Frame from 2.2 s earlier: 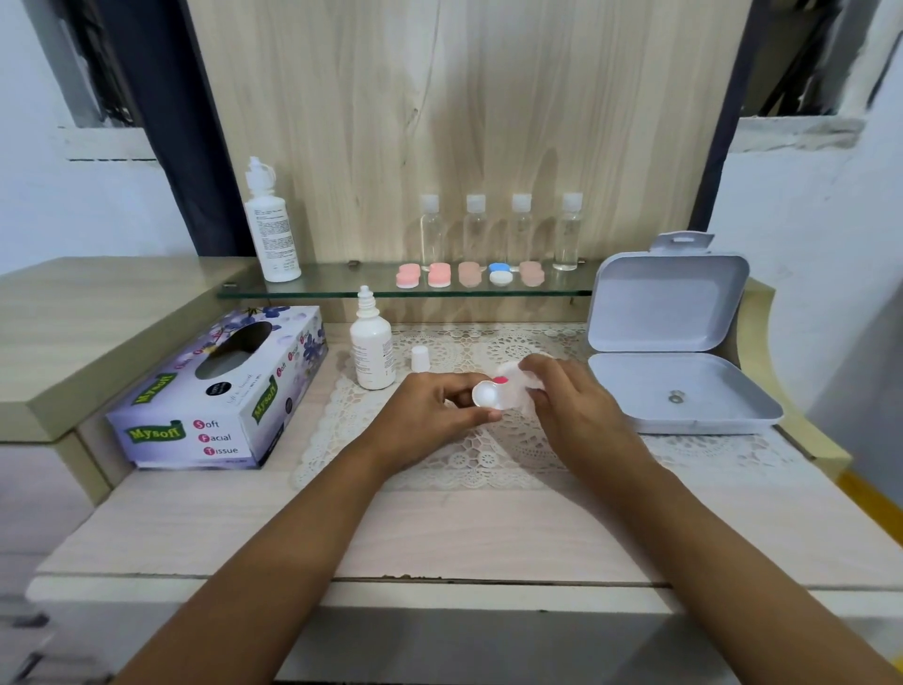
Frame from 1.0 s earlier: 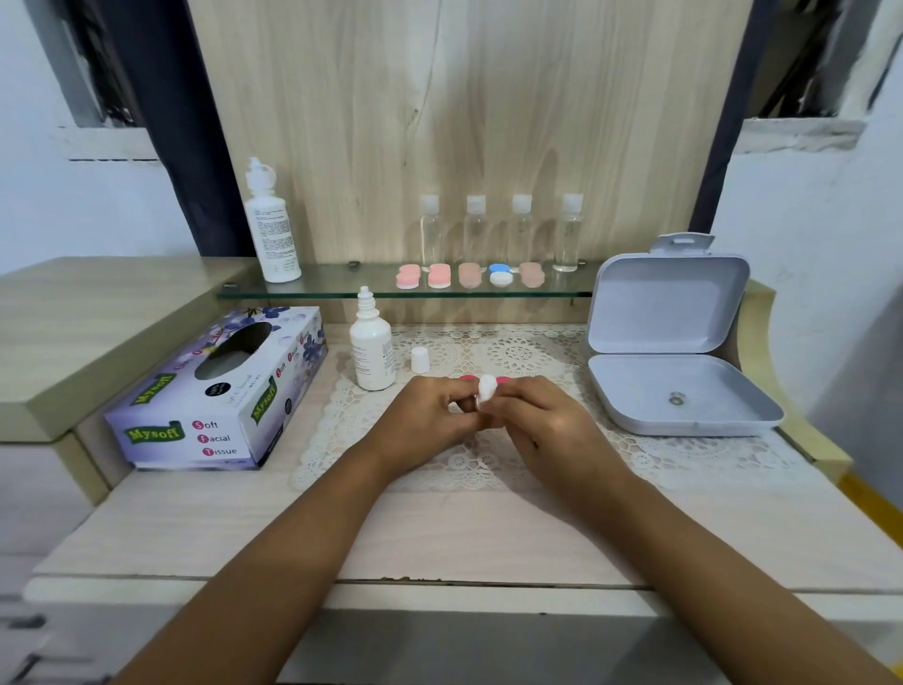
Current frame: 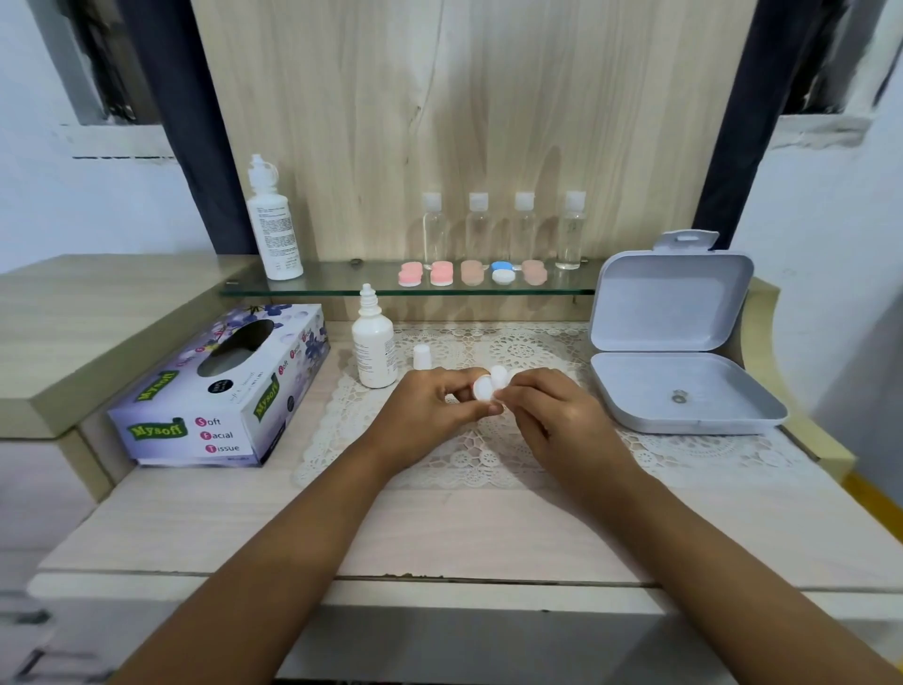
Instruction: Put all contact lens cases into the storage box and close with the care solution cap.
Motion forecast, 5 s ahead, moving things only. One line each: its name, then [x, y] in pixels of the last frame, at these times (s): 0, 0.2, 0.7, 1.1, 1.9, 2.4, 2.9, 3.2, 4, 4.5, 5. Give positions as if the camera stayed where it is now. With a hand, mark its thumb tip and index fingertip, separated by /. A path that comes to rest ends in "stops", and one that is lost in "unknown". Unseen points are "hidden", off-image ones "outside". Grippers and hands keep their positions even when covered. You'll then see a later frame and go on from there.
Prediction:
white contact lens case base: [490, 384] [493, 383] [500, 386] [505, 394] [489, 409] [490, 412] [490, 412] [490, 412] hidden hidden hidden
crumpled white tissue: [502, 376] [507, 375] [541, 415] [539, 421] [540, 405] [551, 381] [320, 404] [76, 503] outside outside outside
left hand: [504, 406]/[504, 402] [504, 407]/[505, 395] [495, 402]/[506, 369] [488, 380]/[507, 373] [477, 421]/[458, 382] [465, 414]/[451, 374] [249, 494]/[254, 429] outside outside outside outside
right hand: [514, 394]/[500, 391] [521, 390]/[507, 389] [529, 380]/[525, 356] [529, 399]/[520, 381] [556, 407]/[548, 389] [564, 389]/[553, 388] [334, 417]/[328, 388] [75, 514]/[74, 475] outside outside outside

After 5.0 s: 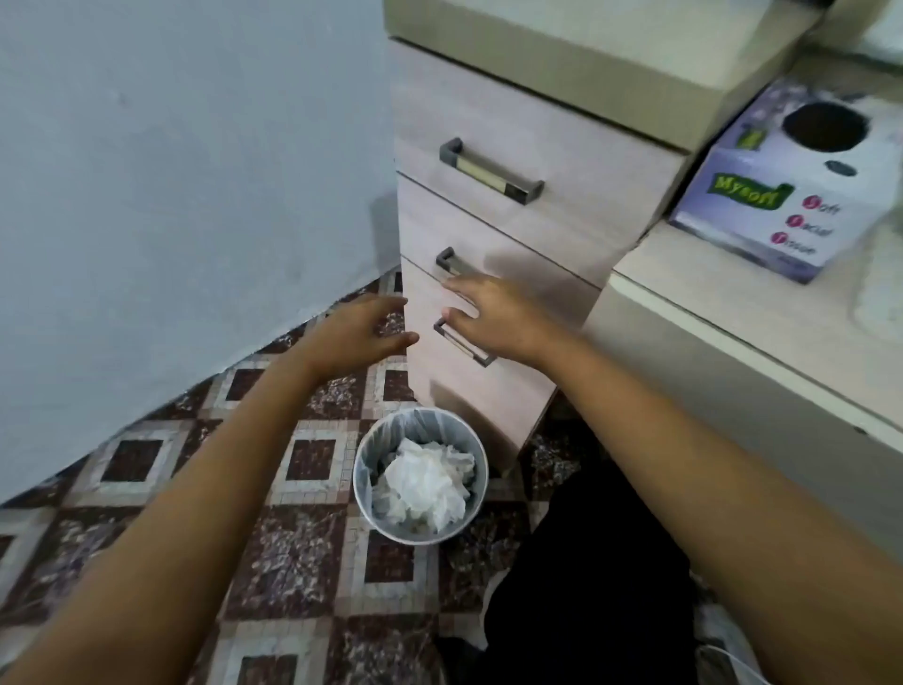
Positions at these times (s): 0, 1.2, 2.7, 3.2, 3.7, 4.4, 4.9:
left hand: [418, 336]/[408, 301] outside outside outside outside outside outside
right hand: [443, 304]/[441, 273] outside outside outside outside outside outside

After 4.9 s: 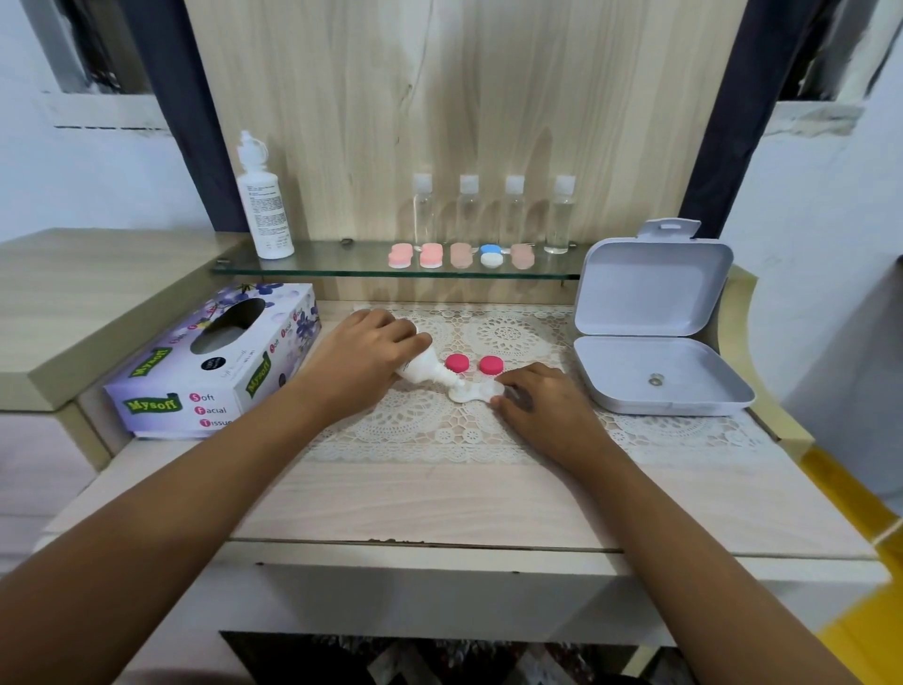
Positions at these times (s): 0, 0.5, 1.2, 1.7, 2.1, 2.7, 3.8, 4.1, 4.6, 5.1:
hot pink lens case cap: [457, 363] [457, 363] [457, 363] [457, 363] [457, 363] [457, 363] [457, 363] [457, 363] [458, 360] [460, 383]
small white solution bottle: [416, 362] [417, 361] [440, 359] [444, 359] [444, 359] [436, 358] [373, 323] stops
left hand: [396, 380]/[416, 343] [393, 378]/[417, 341] [422, 374]/[440, 335] [421, 370]/[447, 339] [420, 370]/[446, 339] [427, 384]/[433, 336] [403, 320]/[351, 279] [445, 331]/[451, 319] [466, 362]/[465, 352] [469, 387]/[473, 372]

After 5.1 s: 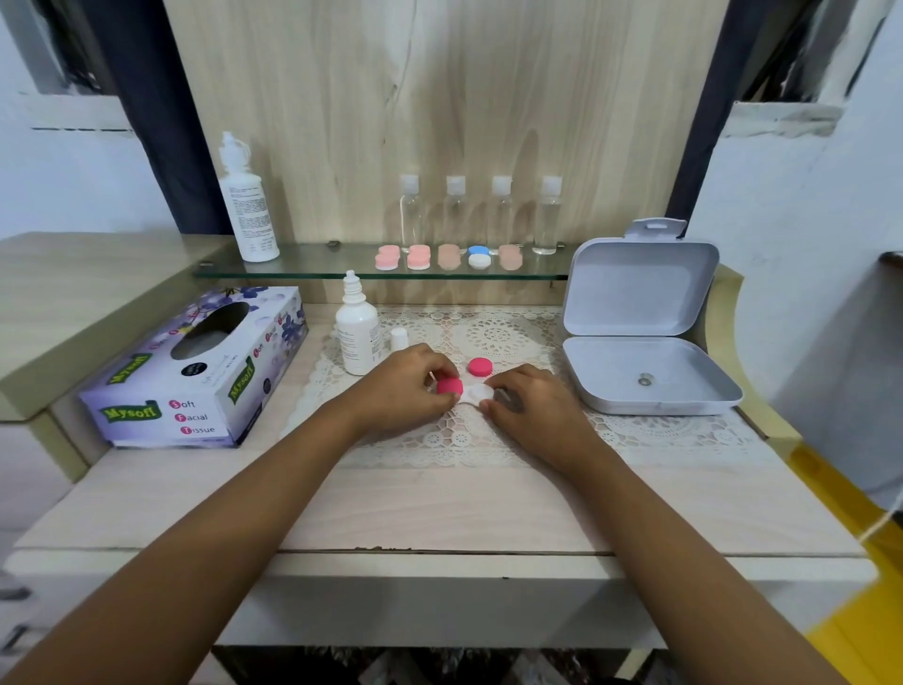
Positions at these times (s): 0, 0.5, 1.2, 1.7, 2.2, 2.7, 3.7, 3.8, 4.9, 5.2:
hot pink lens case cap: [480, 366] [480, 366] [480, 366] [480, 366] [480, 366] [480, 366] [480, 366] [480, 366] [477, 385] [479, 391]
left hand: [458, 389]/[462, 374] [455, 400]/[466, 375] [453, 394]/[461, 370] [466, 396]/[440, 385] [461, 398]/[457, 378] stops
right hand: [480, 399]/[484, 383] [481, 401]/[484, 382] [481, 400]/[486, 383] [479, 401]/[485, 385] [481, 401]/[486, 385] [480, 400]/[484, 383] [480, 401]/[481, 384] [486, 393]/[485, 380] [470, 384]/[463, 370] [476, 398]/[464, 376]

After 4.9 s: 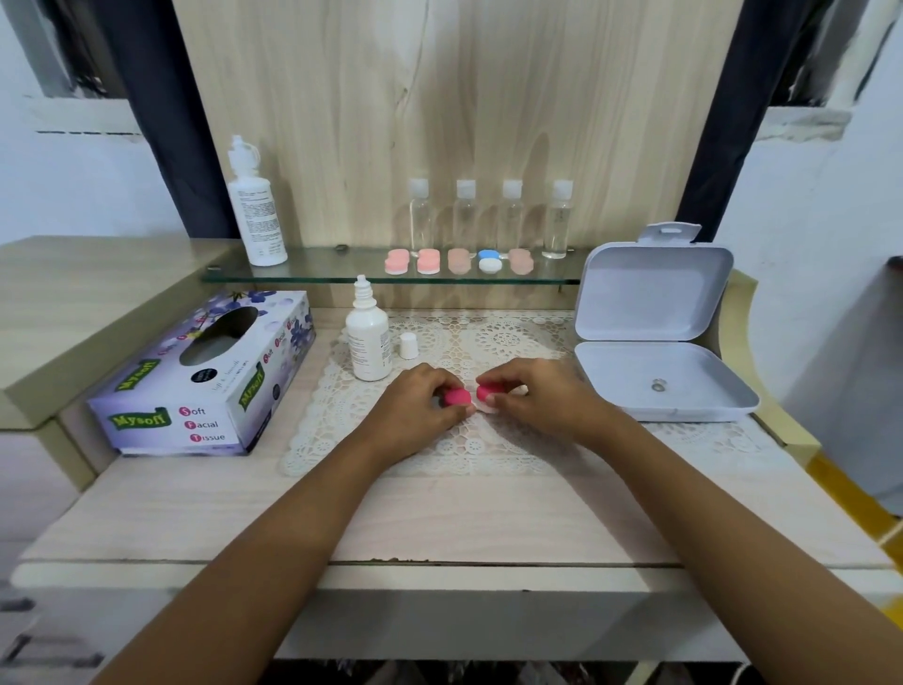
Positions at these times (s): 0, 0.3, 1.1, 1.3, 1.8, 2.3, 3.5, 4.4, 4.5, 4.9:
white contact lens case base: [473, 403] [474, 402] [473, 404] [474, 404] [475, 403] [475, 403] [557, 262] [549, 265] stops
hot pink lens case cap: [456, 397] [457, 398] [457, 398] [459, 399] [459, 399] [458, 399] [554, 250] [547, 256] stops
hot pink lens case cap: [490, 391] [491, 397] [490, 396] [491, 398] [492, 400] [490, 400] [566, 260] [555, 265] stops
left hand: [473, 404]/[465, 386] [472, 405]/[469, 388] [464, 405]/[469, 387] [465, 403]/[471, 387] [466, 403]/[471, 385] [466, 403]/[471, 384] [461, 393]/[448, 366] stops
right hand: [482, 389]/[474, 375] [488, 404]/[476, 382] [463, 411]/[502, 392] [487, 404]/[470, 384] [491, 405]/[471, 379] [491, 407]/[475, 386] [556, 259]/[575, 262] [555, 266]/[565, 270] [560, 264]/[566, 270] [564, 264]/[570, 271]

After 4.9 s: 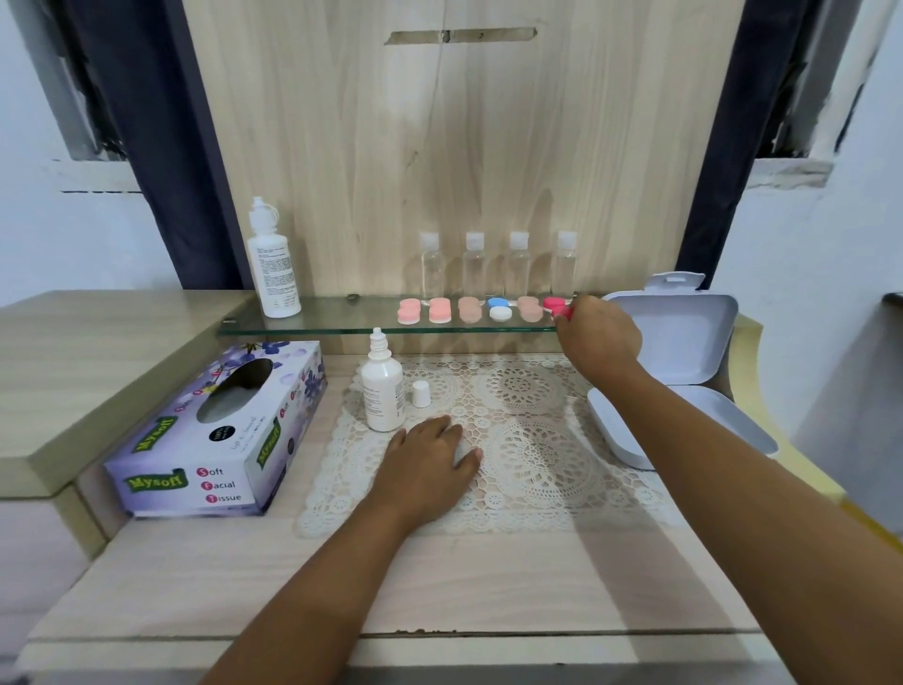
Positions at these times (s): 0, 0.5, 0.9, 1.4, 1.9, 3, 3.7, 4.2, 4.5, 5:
small white bottle cap: [420, 394] [420, 394] [420, 394] [420, 394] [423, 388] [382, 336] stops
left hand: [477, 445]/[462, 415] [478, 444]/[463, 414] [458, 412]/[461, 409] [415, 385]/[349, 350] [415, 388]/[382, 369] stops
right hand: [573, 312]/[579, 317] [531, 347]/[539, 340] [482, 442]/[488, 444] [483, 428]/[485, 433] [423, 391]/[410, 364] [377, 338]/[366, 316] [364, 333]/[379, 327] [360, 328]/[395, 332] [379, 340]/[376, 329] [372, 341]/[375, 330]

